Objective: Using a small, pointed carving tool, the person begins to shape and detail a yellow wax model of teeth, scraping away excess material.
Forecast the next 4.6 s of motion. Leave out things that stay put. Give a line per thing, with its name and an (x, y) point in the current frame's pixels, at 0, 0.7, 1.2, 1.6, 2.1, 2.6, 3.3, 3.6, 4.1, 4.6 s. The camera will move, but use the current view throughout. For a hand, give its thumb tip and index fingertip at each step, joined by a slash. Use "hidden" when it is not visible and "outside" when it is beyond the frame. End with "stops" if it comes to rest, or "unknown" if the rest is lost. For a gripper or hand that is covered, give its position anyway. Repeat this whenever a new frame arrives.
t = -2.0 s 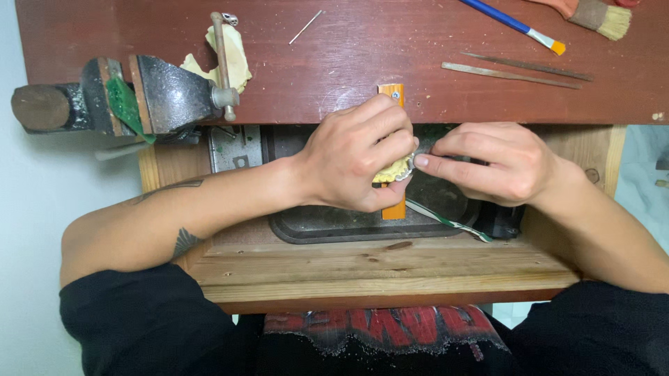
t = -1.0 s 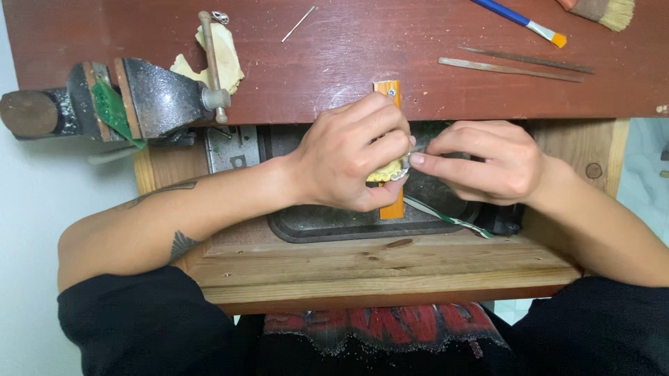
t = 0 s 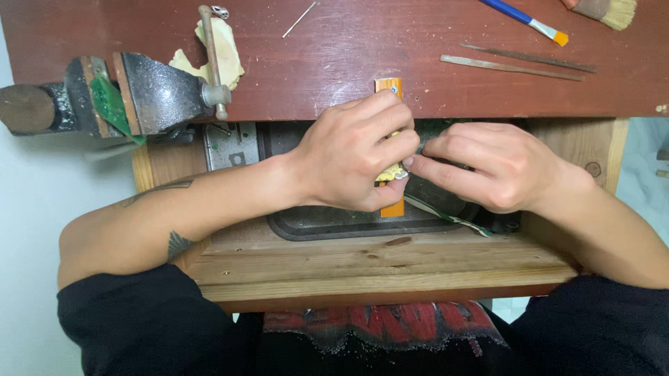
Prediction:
yellow teeth model: (391, 169) (392, 169) (389, 169) (392, 168) (392, 167) (394, 157) stops
small gray carving tool: hidden (437, 153) (403, 168) (411, 160) (421, 150) (410, 151) (410, 148) (411, 150) (416, 151) (416, 148)
left hand: (402, 171)/(394, 153) (402, 170)/(395, 152) (403, 165)/(395, 151) (402, 169)/(398, 151) (399, 168)/(393, 150) (415, 173)/(388, 151) (415, 160)/(422, 114) (407, 158)/(422, 126) (405, 160)/(420, 128) (406, 162)/(418, 132)
right hand: (437, 168)/(416, 159) (474, 156)/(445, 147) (442, 175)/(413, 166) (439, 173)/(417, 162) (437, 153)/(432, 146) (419, 155)/(422, 144) (416, 154)/(418, 147) (420, 155)/(424, 148) (419, 153)/(429, 152) (419, 151)/(432, 152)

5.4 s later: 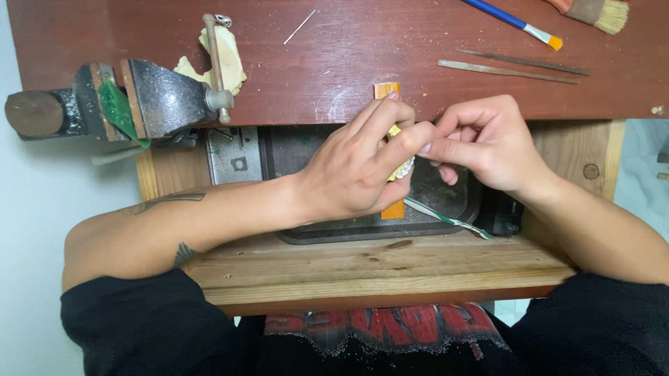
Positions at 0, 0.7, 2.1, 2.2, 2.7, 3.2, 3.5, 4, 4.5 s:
left hand: (398, 167)/(426, 131) (398, 166)/(423, 127) (412, 167)/(422, 134) (413, 167)/(422, 131) (411, 165)/(422, 131) (416, 166)/(421, 131) (415, 164)/(423, 134) (406, 162)/(424, 132) (413, 167)/(420, 137)
right hand: (419, 147)/(437, 157) (414, 140)/(424, 165) (416, 146)/(420, 168) (419, 145)/(424, 167) (418, 143)/(422, 165) (424, 147)/(427, 164) (417, 150)/(419, 166) (419, 151)/(419, 164) (417, 153)/(428, 168)

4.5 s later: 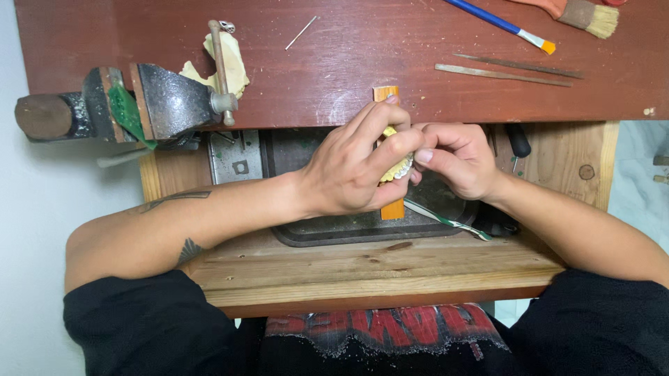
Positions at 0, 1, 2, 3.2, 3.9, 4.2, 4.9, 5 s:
right hand: (416, 154)/(426, 169) (424, 154)/(427, 171) (431, 167)/(427, 160) (420, 153)/(429, 156) (416, 149)/(424, 151) (419, 150)/(430, 154) (428, 157)/(433, 141) (430, 162)/(432, 152)

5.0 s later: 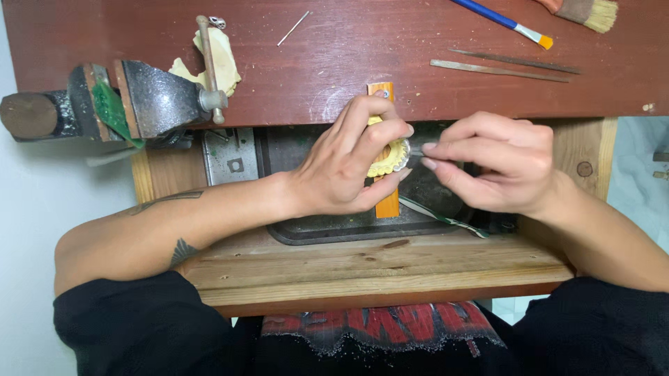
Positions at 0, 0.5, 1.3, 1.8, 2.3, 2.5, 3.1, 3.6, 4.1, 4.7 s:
yellow teeth model: (390, 157) (387, 142) (382, 142) (384, 144) (385, 144) (387, 149) (390, 144) (386, 142) (384, 142) (391, 157)
left hand: (405, 166)/(406, 130) (395, 158)/(413, 142) (391, 166)/(410, 138) (388, 166)/(413, 138) (392, 168)/(412, 138) (395, 167)/(408, 139) (398, 159)/(422, 141) (397, 158)/(416, 138) (393, 163)/(413, 135) (403, 165)/(401, 124)
right hand: (424, 159)/(427, 148) (422, 178)/(413, 163) (419, 177)/(408, 162) (420, 176)/(407, 163) (426, 182)/(410, 164) (440, 168)/(434, 151) (418, 167)/(432, 165) (410, 160)/(427, 167) (408, 160)/(421, 163) (424, 155)/(426, 142)

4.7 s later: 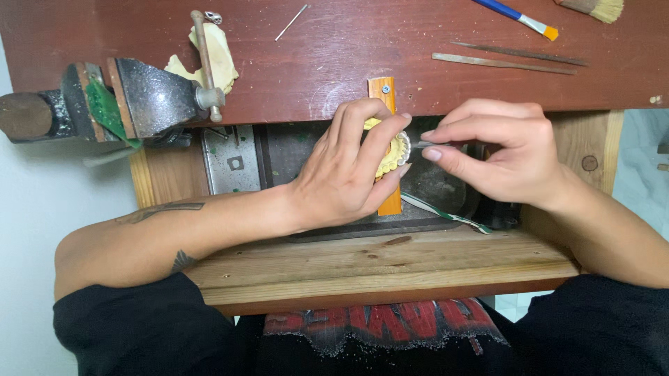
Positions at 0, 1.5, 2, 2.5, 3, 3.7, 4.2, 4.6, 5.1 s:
yellow teeth model: (392, 154) (397, 155) (397, 154) (396, 153) (397, 155) (394, 157) (398, 152) (411, 165) (397, 169)
small gray carving tool: (423, 144) (412, 148) (410, 148) (423, 141) (409, 152) (425, 146) (447, 148) (458, 153) (442, 150)
left hand: (405, 162)/(402, 120) (400, 158)/(405, 128) (398, 158)/(405, 130) (399, 160)/(403, 130) (399, 157)/(403, 131) (406, 164)/(408, 129) (401, 169)/(410, 121) (403, 195)/(415, 137) (398, 162)/(405, 146)
right hand: (426, 152)/(428, 139) (417, 154)/(427, 154) (413, 153)/(428, 158) (425, 152)/(433, 145) (420, 168)/(418, 155) (432, 149)/(433, 142) (413, 173)/(426, 144) (430, 167)/(432, 157) (425, 162)/(419, 151)

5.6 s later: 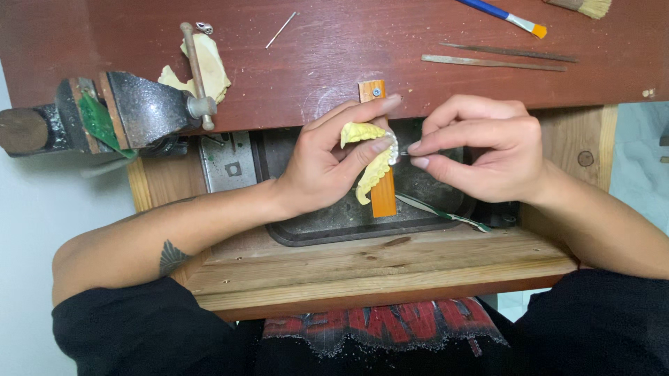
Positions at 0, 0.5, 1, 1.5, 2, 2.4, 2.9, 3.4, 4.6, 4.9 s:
yellow teeth model: (376, 159) (376, 157) (383, 163) (384, 168) (383, 169) (383, 171) (384, 173) (385, 173) (384, 172) (387, 177)
small gray carving tool: (406, 150) (419, 145) (413, 157) (407, 167) (405, 168) (404, 171) (404, 173) (401, 176) (404, 177) (408, 180)
left hand: (386, 143)/(392, 104) (384, 146)/(394, 108) (389, 145)/(398, 124) (381, 150)/(395, 137) (377, 148)/(394, 138) (373, 149)/(395, 140) stops
right hand: (416, 154)/(414, 144) (409, 160)/(410, 137) (412, 161)/(406, 148) (415, 168)/(406, 152) (412, 171)/(403, 154) (414, 172)/(402, 154) (419, 175)/(403, 157) (418, 180)/(403, 161) (418, 179)/(403, 163) (424, 177)/(405, 163)

